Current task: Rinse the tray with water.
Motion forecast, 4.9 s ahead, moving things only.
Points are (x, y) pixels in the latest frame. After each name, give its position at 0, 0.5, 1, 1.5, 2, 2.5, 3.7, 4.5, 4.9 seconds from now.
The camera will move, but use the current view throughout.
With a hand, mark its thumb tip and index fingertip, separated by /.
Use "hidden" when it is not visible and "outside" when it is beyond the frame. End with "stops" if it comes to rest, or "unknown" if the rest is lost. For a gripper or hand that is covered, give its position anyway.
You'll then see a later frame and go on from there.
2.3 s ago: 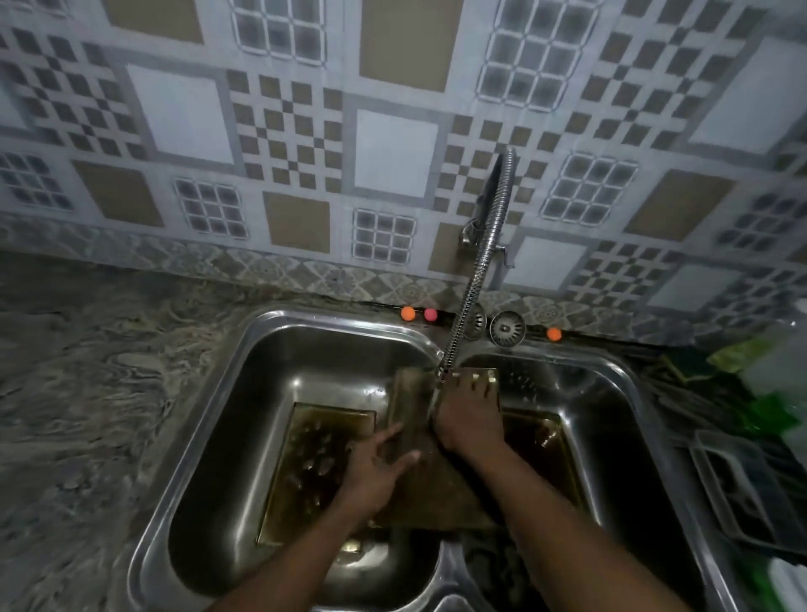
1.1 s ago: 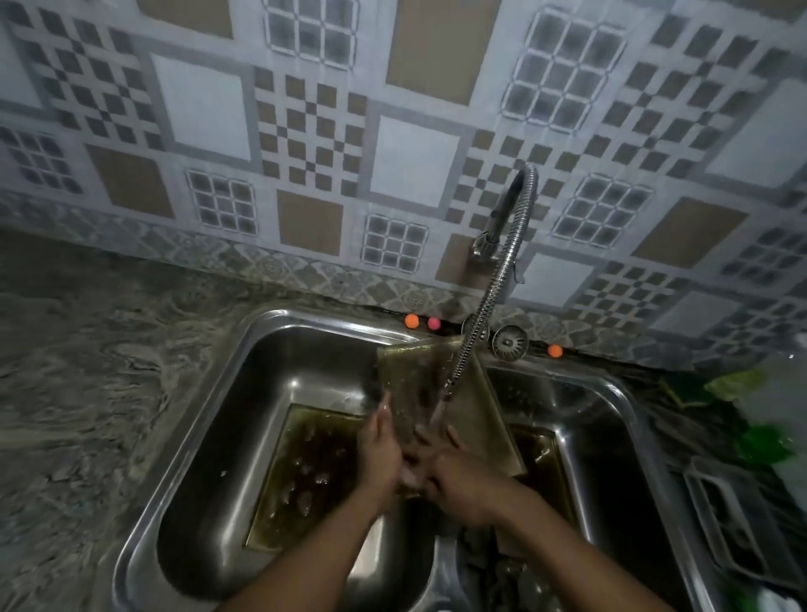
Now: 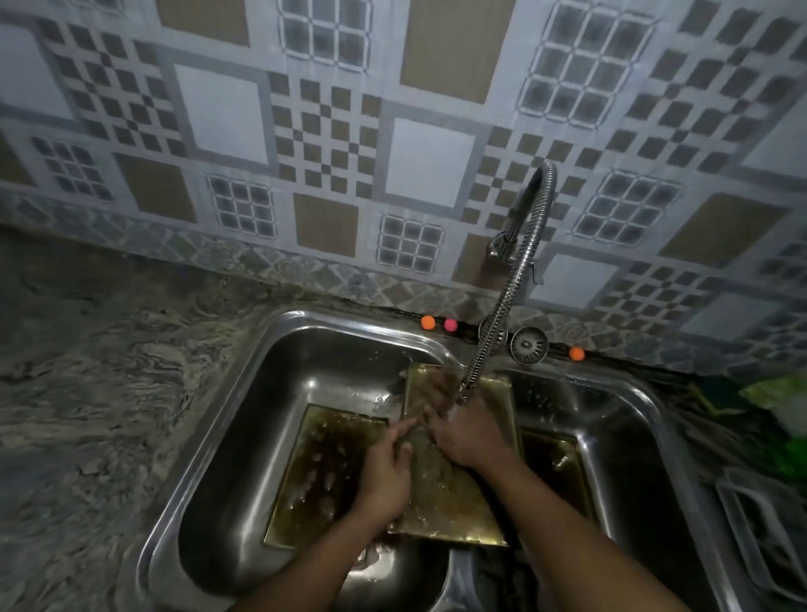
tarnished rectangular metal tray: (454, 457) (451, 429) (473, 425) (420, 423) (467, 459) (467, 476) (453, 431) (455, 446) (464, 426)
left hand: (406, 438)/(418, 416) (426, 434)/(408, 402) (464, 412)/(456, 383) (399, 406)/(402, 366) (451, 455)/(437, 416) (447, 470)/(429, 411) (423, 416)/(415, 390) (429, 426)/(423, 397) (402, 396)/(407, 377)
right hand: (434, 403)/(435, 387) (510, 428)/(518, 387) (486, 434)/(504, 395) (449, 443)/(448, 421) (470, 455)/(488, 412) (457, 404)/(454, 378) (492, 443)/(508, 410) (440, 396)/(438, 373) (415, 425)/(406, 386)

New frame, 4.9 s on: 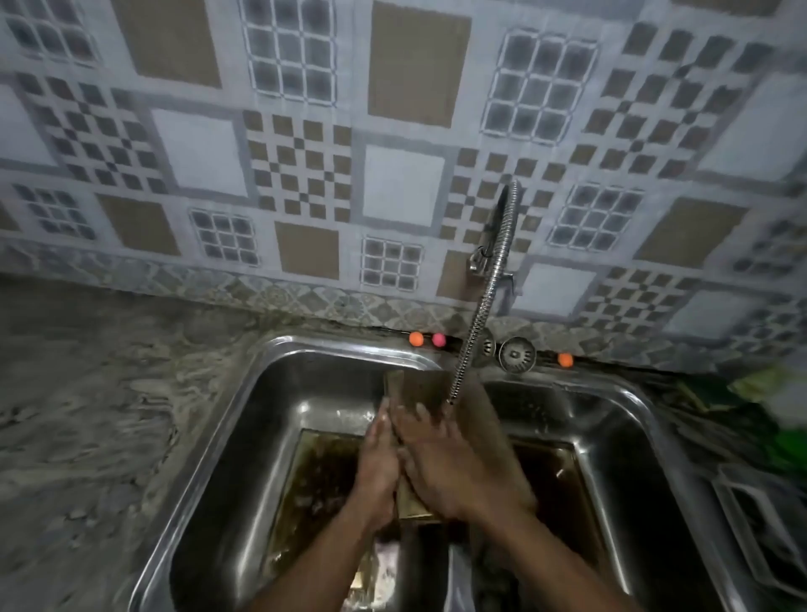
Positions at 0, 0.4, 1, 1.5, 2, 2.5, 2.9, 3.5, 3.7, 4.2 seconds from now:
tarnished rectangular metal tray: (454, 442) (478, 468) (447, 446) (470, 433) (400, 438) (438, 439) (564, 440) (592, 455) (569, 495) (557, 507)
left hand: (391, 415)/(395, 396) (431, 424)/(428, 403) (444, 430)/(454, 414) (444, 435)/(438, 403) (381, 445)/(379, 402) (424, 460)/(410, 412) (521, 464)/(516, 423) (544, 470)/(551, 425) (532, 503)/(539, 477) (544, 517)/(536, 495)
right hand: (405, 444)/(394, 405) (475, 404)/(490, 384) (431, 454)/(449, 406) (495, 457)/(505, 395) (405, 457)/(416, 432) (478, 436)/(483, 398) (614, 492)/(637, 447) (649, 488)/(637, 442) (612, 497)/(597, 497) (611, 524)/(593, 514)

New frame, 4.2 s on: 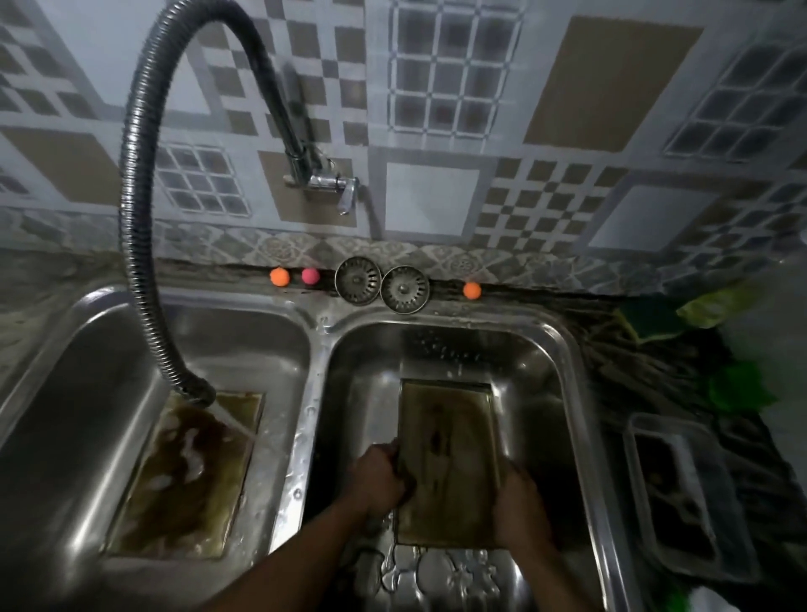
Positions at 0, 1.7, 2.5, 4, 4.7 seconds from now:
tarnished rectangular metal tray: (448, 462) (424, 463) stops
tarnished rectangular metal tray: (187, 473) (172, 448) (45, 412) (251, 456) (236, 402)
left hand: (417, 481)/(420, 453) (126, 468)/(133, 447) outside (218, 446)/(215, 420) (181, 398)/(189, 370)
right hand: (505, 479)/(492, 466) (215, 464)/(210, 411) (158, 448)/(120, 406) (221, 401)/(248, 373) (246, 457)/(280, 404)

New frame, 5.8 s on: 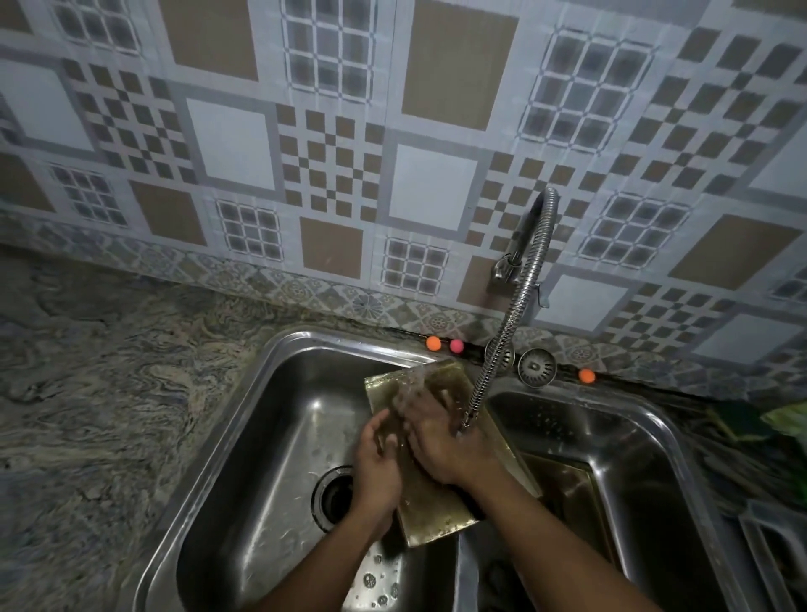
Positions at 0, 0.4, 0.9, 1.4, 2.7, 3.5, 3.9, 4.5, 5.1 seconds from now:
tarnished rectangular metal tray: (444, 452) (446, 451) (443, 447) (438, 476) (415, 432) (473, 500) (442, 458) (439, 457) (429, 436)
left hand: (392, 434)/(389, 408) (390, 424)/(392, 405) (383, 423)/(388, 402) (384, 425)/(385, 405) (410, 424)/(400, 368) (441, 476)/(430, 438) (395, 432)/(395, 410) (386, 410)/(401, 405) (387, 414)/(373, 385)
right hand: (411, 416)/(402, 395) (397, 411)/(402, 391) (411, 523)/(406, 517) (413, 414)/(414, 399) (407, 513)/(399, 452) (471, 461)/(495, 425) (424, 486)/(418, 440) (422, 472)/(428, 433) (455, 477)/(462, 432)

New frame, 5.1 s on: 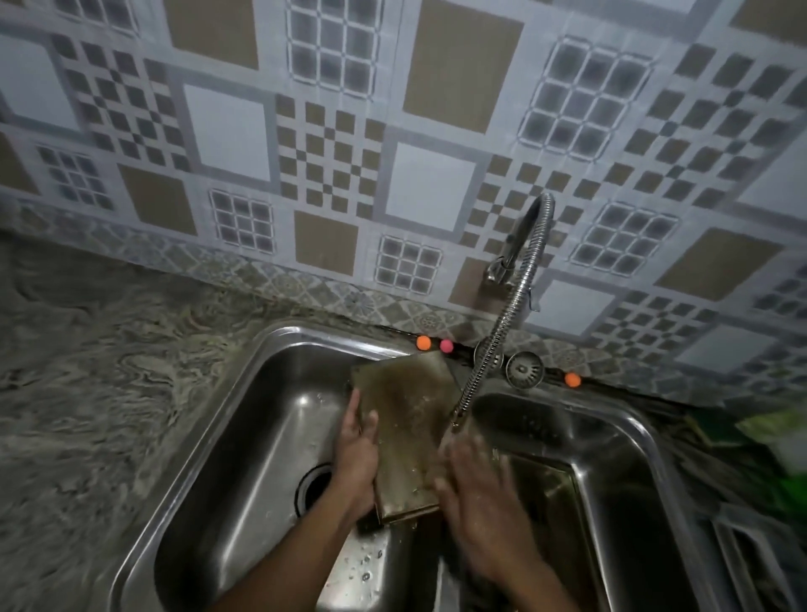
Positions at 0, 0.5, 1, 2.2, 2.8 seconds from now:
tarnished rectangular metal tray: (416, 434) (411, 436) (431, 460) (449, 451) (480, 470)
left hand: (375, 411)/(362, 382) (368, 421)/(354, 396) (393, 422)/(380, 392) (412, 425)/(413, 392) (453, 444)/(444, 412)
right hand: (441, 475)/(449, 431) (456, 458)/(457, 437) (451, 440)/(469, 407) (406, 456)/(427, 409) (533, 493)/(541, 434)

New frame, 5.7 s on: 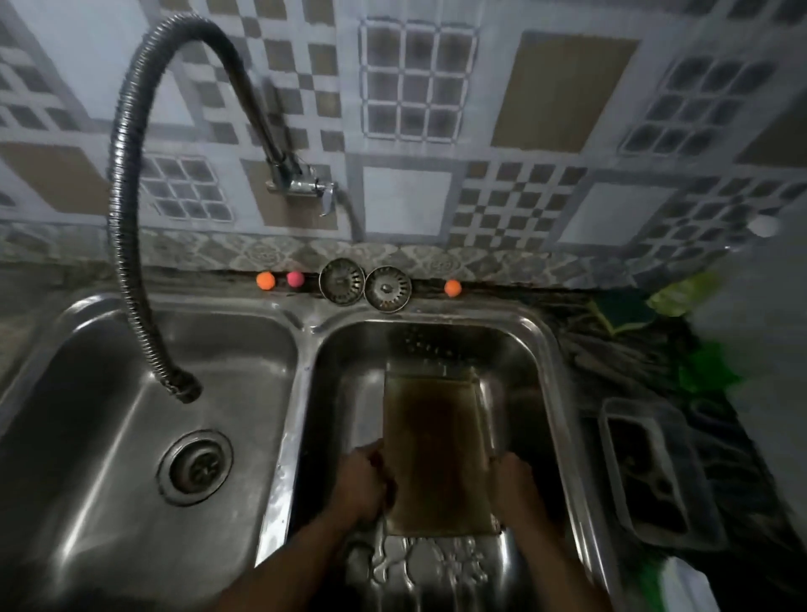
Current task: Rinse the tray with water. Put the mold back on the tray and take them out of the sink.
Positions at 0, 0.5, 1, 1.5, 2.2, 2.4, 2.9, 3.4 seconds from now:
left hand: (383, 474)/(402, 456) (375, 478)/(399, 441) (382, 480)/(395, 449) (396, 479)/(392, 447) (391, 447)/(385, 421) (355, 434)/(352, 409) (195, 399)/(203, 403) (196, 373)/(183, 362)
right hand: (499, 467)/(496, 466) (496, 472)/(488, 462) (493, 475)/(491, 467) (484, 478)/(493, 471) (476, 458)/(486, 443) (424, 424)/(424, 409) (220, 407)/(196, 411) (305, 246)/(312, 240)

